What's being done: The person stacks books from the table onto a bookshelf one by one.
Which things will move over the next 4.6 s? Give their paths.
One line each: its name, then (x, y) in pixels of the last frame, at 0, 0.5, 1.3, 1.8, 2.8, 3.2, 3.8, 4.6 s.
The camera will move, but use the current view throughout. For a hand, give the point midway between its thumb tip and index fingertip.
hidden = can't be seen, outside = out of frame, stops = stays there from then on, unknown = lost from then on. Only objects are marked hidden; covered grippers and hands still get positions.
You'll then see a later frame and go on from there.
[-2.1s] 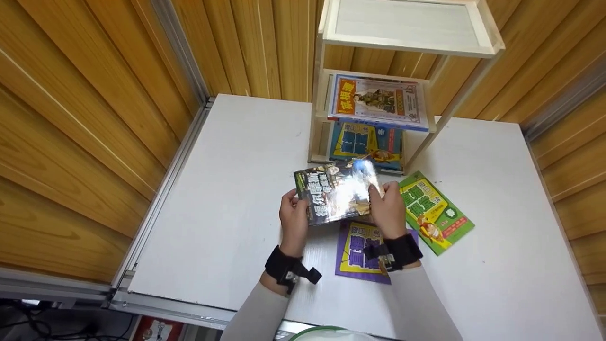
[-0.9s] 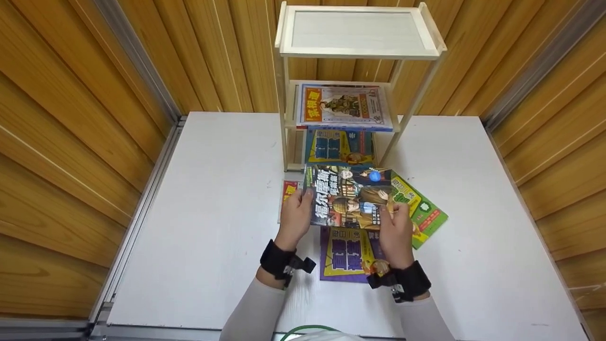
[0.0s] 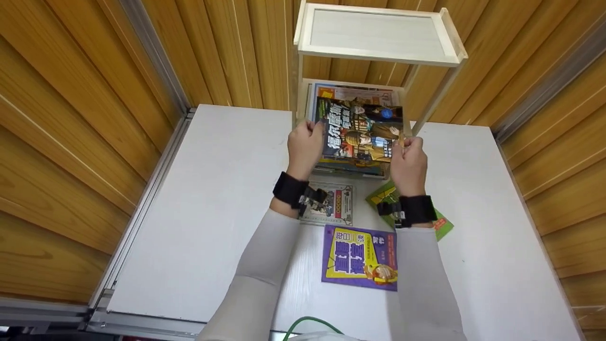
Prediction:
dark illustrated detective book: (360, 130) (357, 125) (358, 125) (358, 124) (357, 108) stops
left hand: (322, 132) (321, 122) (313, 130) (332, 160) (349, 140) (349, 135) (345, 156) (329, 201)
right hand: (405, 147) (406, 132) (414, 139) (386, 165) (372, 144) (372, 141) (381, 167) (380, 209)

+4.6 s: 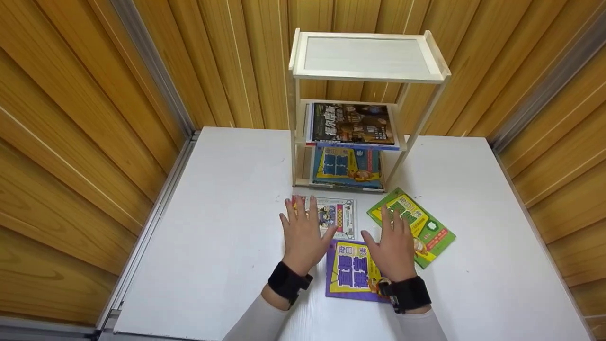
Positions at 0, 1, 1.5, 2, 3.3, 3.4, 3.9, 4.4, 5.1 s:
purple and yellow book: (365, 270) (365, 270) (365, 271) (366, 271) (362, 248) (357, 245) (347, 250) (347, 246) (348, 190)
left hand: (330, 215) (323, 227) (329, 249) (339, 260) (333, 240) (330, 237) (322, 244) (322, 237) (323, 182)
right hand: (380, 222) (385, 235) (400, 256) (403, 265) (400, 244) (397, 243) (384, 252) (382, 246) (380, 190)

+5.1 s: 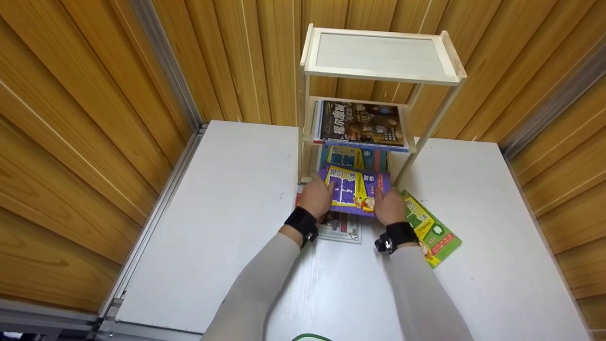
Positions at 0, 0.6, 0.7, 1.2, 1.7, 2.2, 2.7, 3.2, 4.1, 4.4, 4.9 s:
purple and yellow book: (354, 190) (353, 173) (352, 175) (352, 177) (352, 178) (352, 176) (353, 171) (354, 164) stops
left hand: (329, 181) (331, 169) (330, 172) (330, 171) (331, 188) (346, 209) (345, 203) (349, 195) (341, 194) (339, 213) (334, 232)
right hand: (386, 192) (385, 178) (382, 180) (381, 179) (372, 189) (363, 213) (365, 203) (367, 189) (368, 197) (369, 213) (366, 234)

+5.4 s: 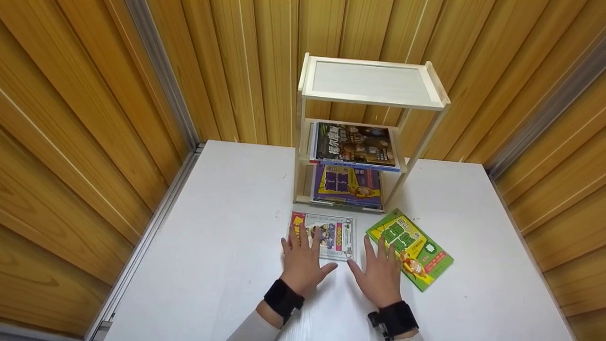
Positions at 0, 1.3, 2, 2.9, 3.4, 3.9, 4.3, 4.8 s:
green and yellow book: (409, 248) (412, 249) (412, 249) (417, 245) (375, 221) (338, 223) (336, 228) (338, 228)
left hand: (332, 249) (387, 226) (396, 233) (391, 231) (345, 215) (308, 225) stops
right hand: (364, 252) (446, 280) (435, 273) (448, 267) (415, 236) (377, 226) (373, 230) (376, 232)

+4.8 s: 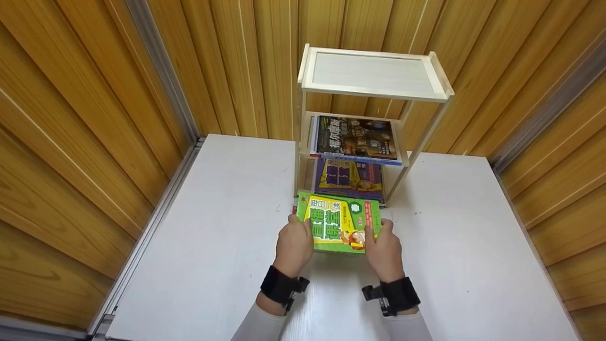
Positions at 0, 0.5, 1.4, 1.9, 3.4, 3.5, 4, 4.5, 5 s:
green and yellow book: (339, 223) (348, 207) (361, 155) (359, 151) (360, 151) (360, 151) (363, 140) stops
left hand: (309, 224) (317, 208) (328, 148) (324, 142) (340, 185) (341, 183) (349, 169) (350, 163) (349, 170)
right hand: (377, 226) (389, 211) (403, 158) (405, 155) (372, 191) (373, 189) (381, 172) stops

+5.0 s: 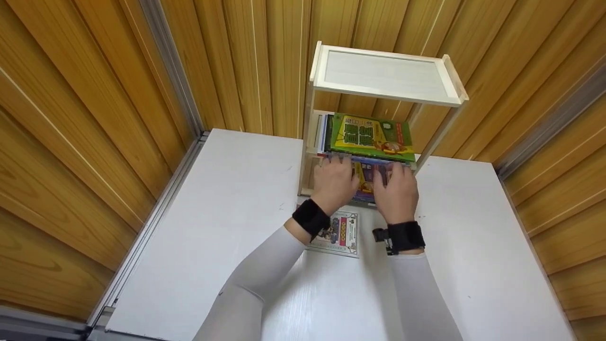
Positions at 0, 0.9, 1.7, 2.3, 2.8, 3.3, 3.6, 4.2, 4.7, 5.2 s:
white magazine with red title band: (326, 232) (326, 232) (326, 232) (327, 230) (327, 230) (327, 233) (331, 230) (346, 214) stops
left hand: (356, 171) (334, 220) (322, 223) (305, 227) (307, 230) (306, 230) (307, 225) (312, 213) (317, 215) (317, 217)
right hand: (387, 175) (379, 222) (370, 231) (366, 240) (357, 242) (361, 241) (365, 237) (383, 220) (387, 228) (383, 230)

